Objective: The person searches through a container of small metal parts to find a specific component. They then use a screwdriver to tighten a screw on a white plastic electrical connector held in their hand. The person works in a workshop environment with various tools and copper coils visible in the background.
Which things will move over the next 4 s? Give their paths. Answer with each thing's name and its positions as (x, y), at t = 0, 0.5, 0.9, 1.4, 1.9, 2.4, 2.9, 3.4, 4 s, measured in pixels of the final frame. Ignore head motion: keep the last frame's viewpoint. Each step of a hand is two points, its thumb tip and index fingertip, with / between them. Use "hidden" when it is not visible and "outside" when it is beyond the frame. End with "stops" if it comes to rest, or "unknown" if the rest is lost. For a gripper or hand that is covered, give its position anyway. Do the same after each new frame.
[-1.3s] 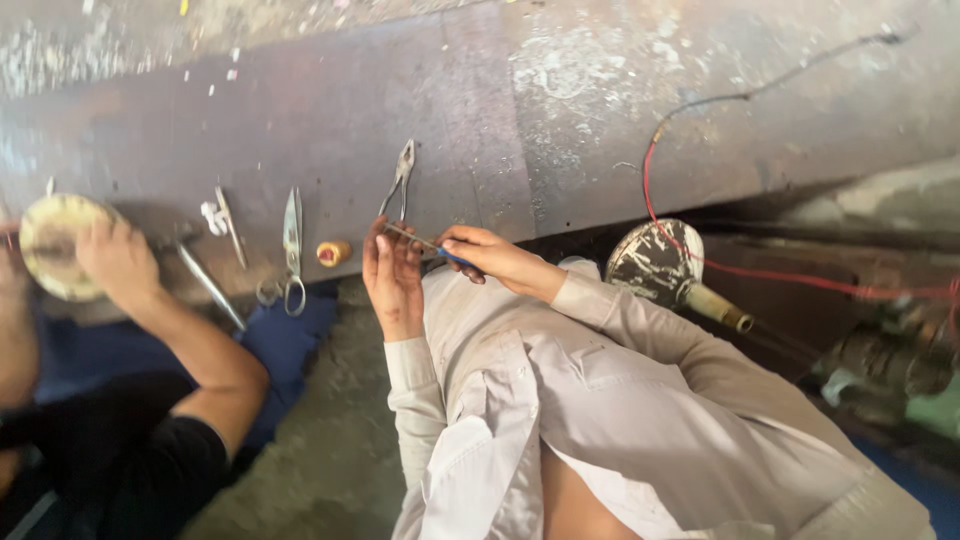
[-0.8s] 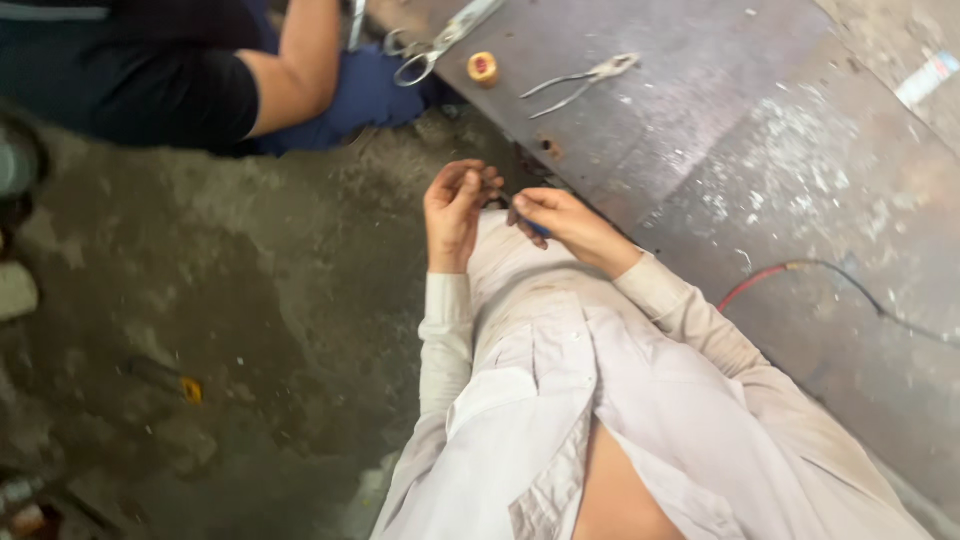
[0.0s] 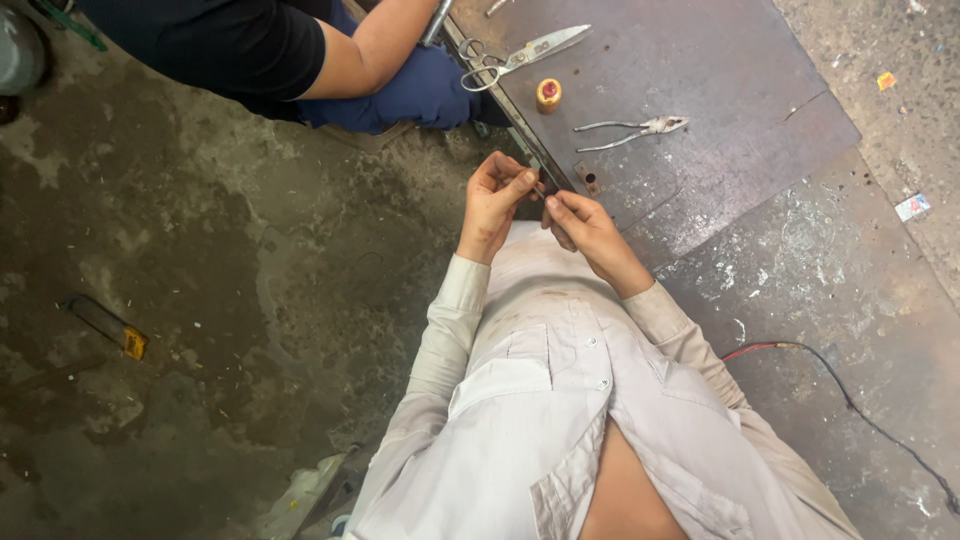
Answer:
small blue-handled screwdriver: (547, 201) (544, 204) (540, 209) (544, 214) (552, 215) (550, 206) (555, 203) (573, 194) (639, 128)
left hand: (529, 174)/(520, 174) (526, 180)/(536, 173) (524, 175)/(515, 174) (527, 178)/(535, 173) (531, 182)/(543, 172) (536, 180)/(528, 180) (543, 182)/(548, 175) (549, 180)/(555, 164) (449, 259)/(437, 268)
right hand: (552, 202)/(547, 223) (547, 204)/(539, 224) (543, 208)/(539, 222) (546, 208)/(539, 230) (556, 207)/(552, 233) (550, 212)/(546, 228) (558, 210)/(550, 230) (581, 194)/(575, 214) (626, 133)/(634, 117)

